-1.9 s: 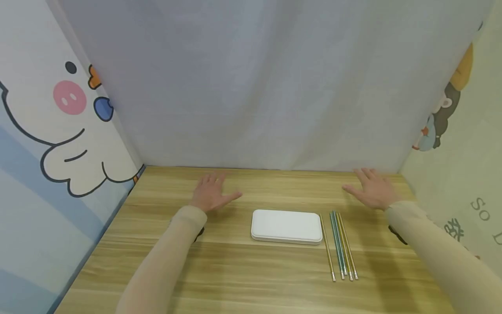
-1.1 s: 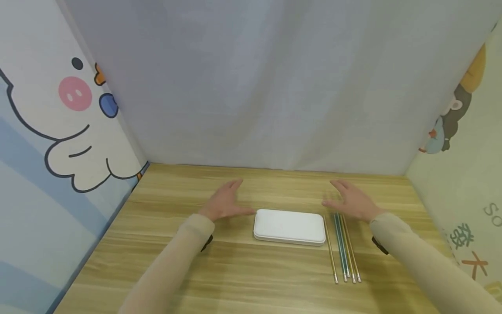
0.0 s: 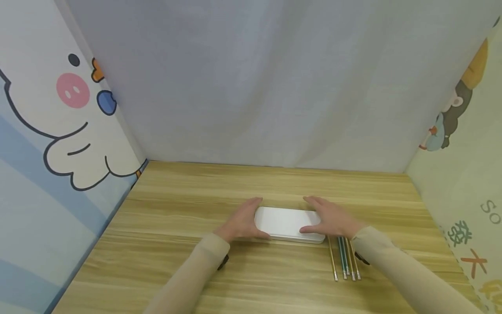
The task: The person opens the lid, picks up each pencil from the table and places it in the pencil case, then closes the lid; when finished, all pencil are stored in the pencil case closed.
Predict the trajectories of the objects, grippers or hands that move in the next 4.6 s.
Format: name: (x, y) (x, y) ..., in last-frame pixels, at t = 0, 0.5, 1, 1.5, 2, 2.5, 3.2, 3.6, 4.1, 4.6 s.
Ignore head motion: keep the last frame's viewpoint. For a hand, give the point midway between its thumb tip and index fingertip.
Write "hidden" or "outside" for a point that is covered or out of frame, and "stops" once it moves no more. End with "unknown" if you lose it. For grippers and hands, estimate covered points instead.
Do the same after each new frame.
right hand: (296, 210) (293, 215) (288, 220) stops

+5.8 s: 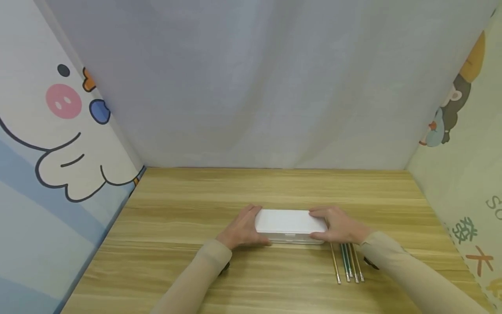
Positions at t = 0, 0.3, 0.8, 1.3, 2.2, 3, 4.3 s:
white plastic pencil case: (291, 226) (290, 225) (290, 226) (290, 224) (290, 220) stops
right hand: (302, 220) (303, 217) (304, 208) (304, 204) (313, 197) (302, 190) (304, 188)

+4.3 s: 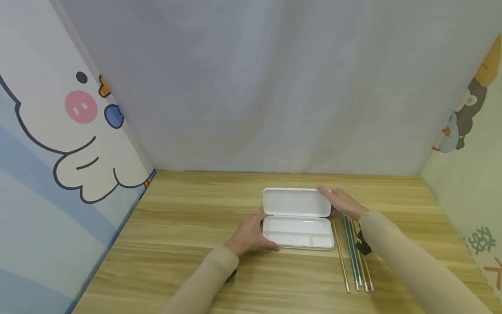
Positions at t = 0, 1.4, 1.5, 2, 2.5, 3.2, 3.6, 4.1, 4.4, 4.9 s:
yellow pencil: (363, 254) (363, 254) (363, 254) (363, 254) (363, 254) (365, 252) (368, 251) (369, 249) (370, 243) (367, 232)
right hand: (312, 192) (344, 218) (346, 220) (351, 234) (352, 242) (354, 242) (356, 240) (357, 239) (358, 233) (354, 225)

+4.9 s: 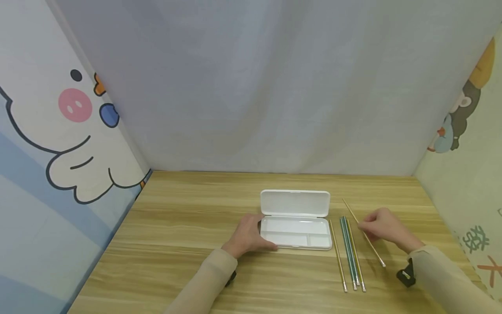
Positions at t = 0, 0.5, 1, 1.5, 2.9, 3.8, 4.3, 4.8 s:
yellow pencil: (363, 232) (353, 222) (339, 219) (321, 222) (299, 228) (295, 231) stops
right hand: (351, 224) (340, 213) (327, 212) (308, 217) (289, 224) (284, 226) stops

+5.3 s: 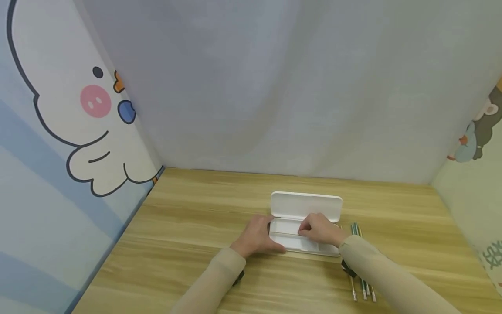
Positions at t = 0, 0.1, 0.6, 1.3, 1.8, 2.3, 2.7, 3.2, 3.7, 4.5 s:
right hand: (293, 229) (294, 229) (297, 227) (309, 224) (320, 228) (334, 231) (345, 236) (353, 242) (355, 244) (361, 243)

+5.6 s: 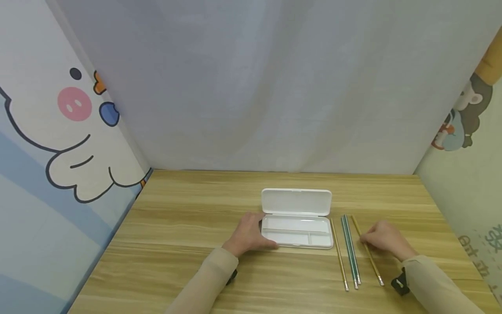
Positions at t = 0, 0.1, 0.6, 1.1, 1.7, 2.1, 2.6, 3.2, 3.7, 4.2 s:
yellow pencil: (367, 249) (366, 248) (364, 239) (359, 230) (340, 219) (322, 218) (308, 217) (301, 222) (299, 222) (297, 223)
right hand: (354, 237) (354, 236) (352, 228) (344, 218) (323, 208) (309, 211) (295, 213) (289, 217) (286, 217) (283, 219)

